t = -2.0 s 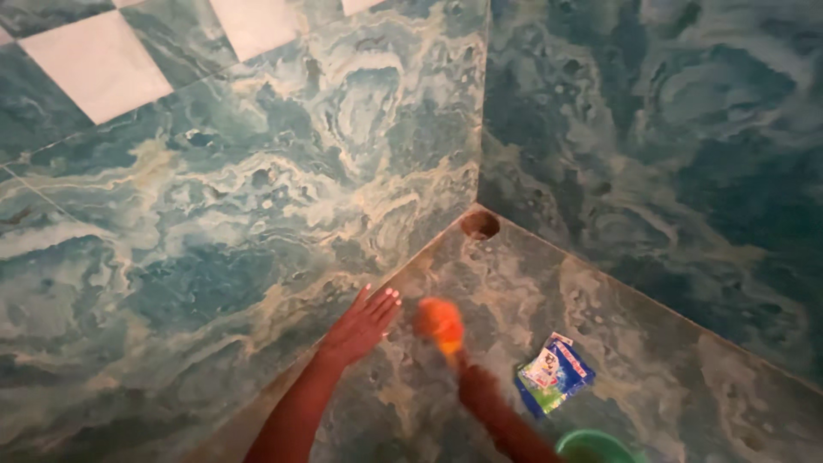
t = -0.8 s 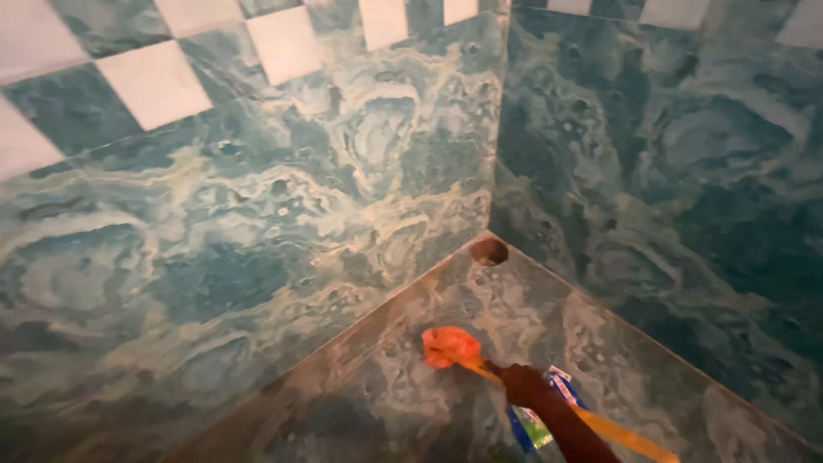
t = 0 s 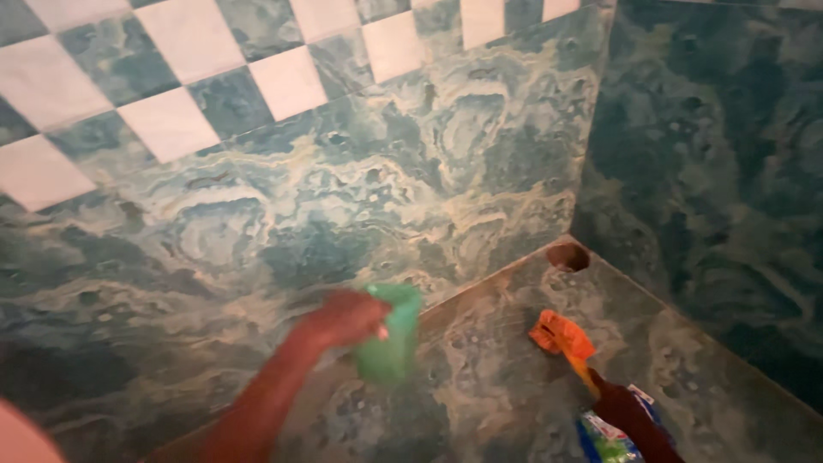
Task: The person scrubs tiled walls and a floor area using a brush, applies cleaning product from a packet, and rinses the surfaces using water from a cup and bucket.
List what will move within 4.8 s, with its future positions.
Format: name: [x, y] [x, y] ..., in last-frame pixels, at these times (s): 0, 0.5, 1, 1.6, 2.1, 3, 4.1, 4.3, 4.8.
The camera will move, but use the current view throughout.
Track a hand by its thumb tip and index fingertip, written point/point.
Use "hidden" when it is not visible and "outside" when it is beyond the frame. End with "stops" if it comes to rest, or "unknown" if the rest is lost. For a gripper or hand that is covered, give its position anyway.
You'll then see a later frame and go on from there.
orange long-handled scrub brush: [576, 360] [551, 369] [515, 370] [524, 378] [516, 379] [530, 376] [508, 358] [596, 348] [552, 365]
green plastic mug: [388, 334] [343, 247] [356, 238] [427, 203] [484, 165] [457, 187] [388, 356] [414, 369] [468, 375]
left hand: [381, 335]/[379, 324] [345, 217]/[345, 195] [363, 195]/[360, 178] [436, 148]/[423, 146] [477, 116]/[463, 118] [434, 144]/[423, 146] [389, 324]/[387, 323] [412, 354]/[416, 344] [479, 410]/[482, 403]
right hand: [596, 402]/[586, 359] [576, 409]/[562, 365] [545, 412]/[530, 366] [547, 416]/[534, 370] [550, 423]/[538, 379] [561, 427]/[549, 381] [541, 398]/[530, 363] [599, 391]/[598, 353] [581, 413]/[568, 376]

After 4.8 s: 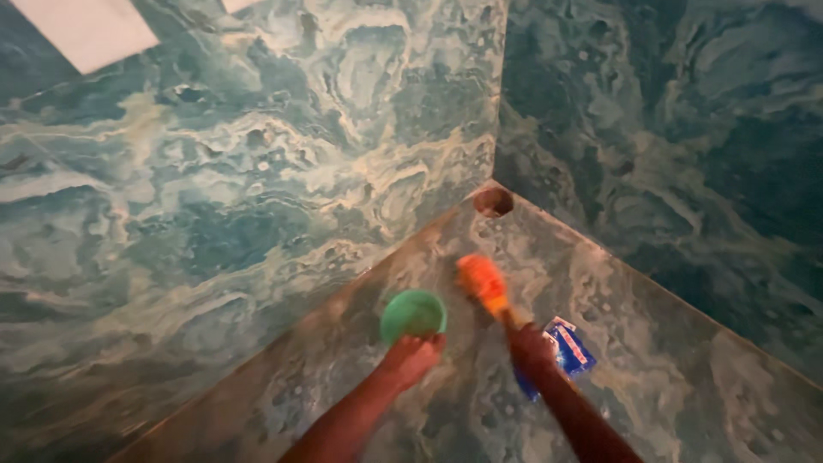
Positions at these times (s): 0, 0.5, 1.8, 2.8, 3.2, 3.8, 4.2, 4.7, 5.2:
orange long-handled scrub brush: [495, 301] [543, 297] [549, 283] [585, 298] [712, 380] [721, 394] [634, 374] [744, 426] [681, 412]
green plastic mug: [414, 319] [450, 296] [424, 326] stops
blue and green detergent packet: [561, 354] [561, 354] [561, 354] [561, 354] [561, 354] [688, 426] [771, 394] [711, 388] [639, 394]
left hand: [427, 350]/[429, 344] [462, 328]/[466, 324] [505, 279]/[507, 246] [517, 312]/[521, 281] [542, 350]/[537, 326] [598, 390]/[598, 382] [591, 333]/[592, 328] [576, 351]/[576, 338] [572, 380]/[581, 363]
right hand: [521, 342]/[510, 310] [557, 336]/[552, 301] [564, 318]/[561, 292] [589, 330]/[600, 307] [710, 430]/[728, 396] outside/[745, 419] [653, 430]/[663, 390] outside/[769, 443] outside/[702, 437]

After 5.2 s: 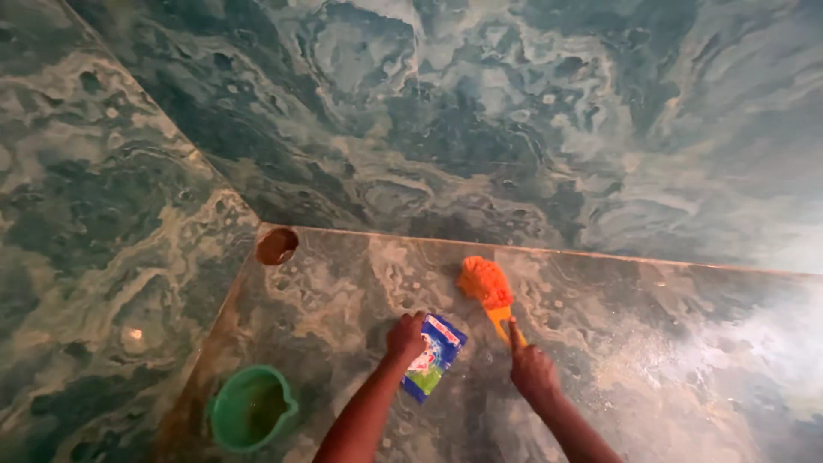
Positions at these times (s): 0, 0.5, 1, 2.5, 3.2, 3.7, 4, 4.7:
orange long-handled scrub brush: [498, 310] [560, 318] [532, 337] [503, 327] [641, 309] [486, 310] [628, 309] [631, 344]
blue and green detergent packet: [433, 356] [472, 343] [480, 286] [422, 274] [451, 274] [459, 273] [448, 282] [589, 296]
left hand: [424, 339]/[423, 320] [462, 329]/[467, 321] [475, 270]/[469, 256] [418, 265]/[404, 260] [439, 266]/[426, 261] [445, 259]/[434, 254] [438, 274]/[429, 263] [567, 277]/[574, 274]
right hand: [523, 360]/[516, 318] [577, 368]/[578, 324] [549, 392]/[552, 346] [510, 372]/[519, 340] [616, 346]/[628, 327] [491, 341]/[500, 313] [618, 343]/[640, 315] [629, 390]/[637, 352]

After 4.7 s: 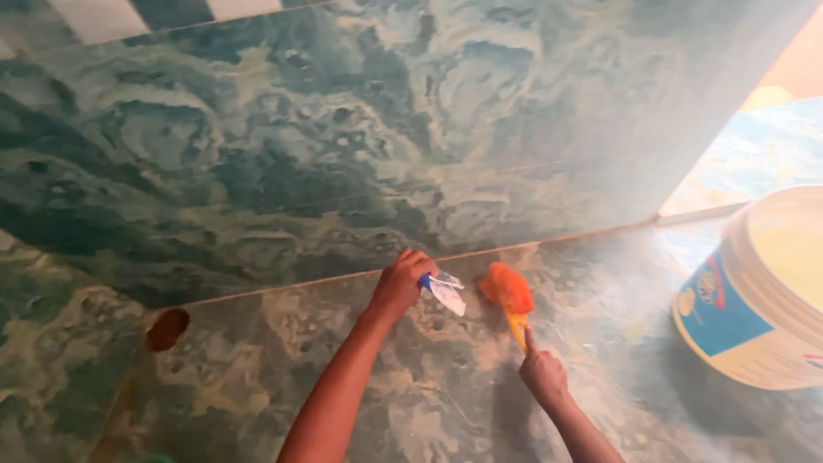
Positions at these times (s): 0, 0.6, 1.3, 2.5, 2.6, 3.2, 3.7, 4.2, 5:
orange long-handled scrub brush: [516, 318] [584, 275] stops
blue and green detergent packet: [440, 289] [551, 230] [764, 170] outside outside outside [816, 178] [714, 171] [714, 171]
white plastic bucket with blue label: [761, 293] [761, 293] [761, 293] [761, 293] [761, 293] [761, 293] [761, 293] [761, 293] outside
left hand: [427, 277]/[431, 273] [529, 223]/[536, 215] [725, 164]/[718, 160] [803, 251]/[817, 208] outside [821, 191]/[793, 179] [751, 196]/[733, 203] [758, 189]/[742, 194] [722, 197]/[719, 198]
right hand: [528, 358]/[527, 323] [542, 266]/[548, 248] [786, 169]/[809, 158] outside outside outside [810, 180]/outside [751, 148]/[759, 145] [788, 215]/[784, 226]

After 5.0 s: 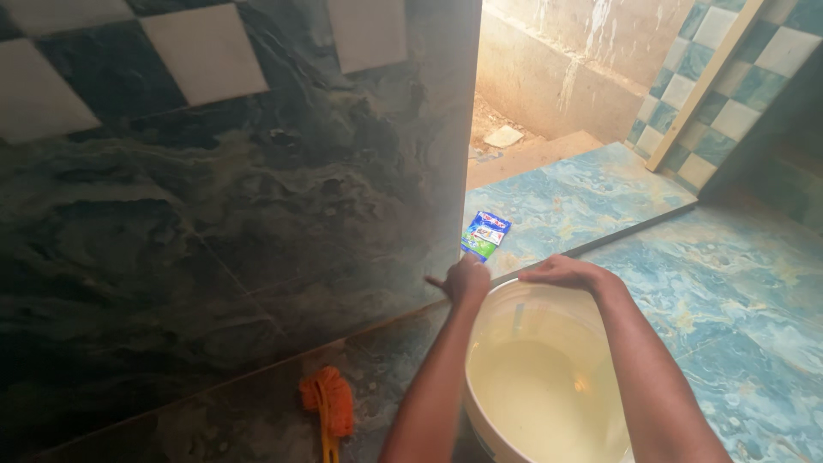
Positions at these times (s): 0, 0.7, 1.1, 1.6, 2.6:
orange long-handled scrub brush: [329, 440] [329, 440] [329, 440] [321, 434] outside
white plastic bucket with blue label: [556, 379] [590, 384] [566, 383] [566, 383] hidden
left hand: [475, 265]/[477, 264] [355, 365]/[350, 344] [258, 413]/[260, 373] outside outside
right hand: [523, 279]/[530, 284] [603, 289]/[607, 268] [413, 304]/[414, 286] [359, 447]/[362, 422] [259, 459]/[266, 417]

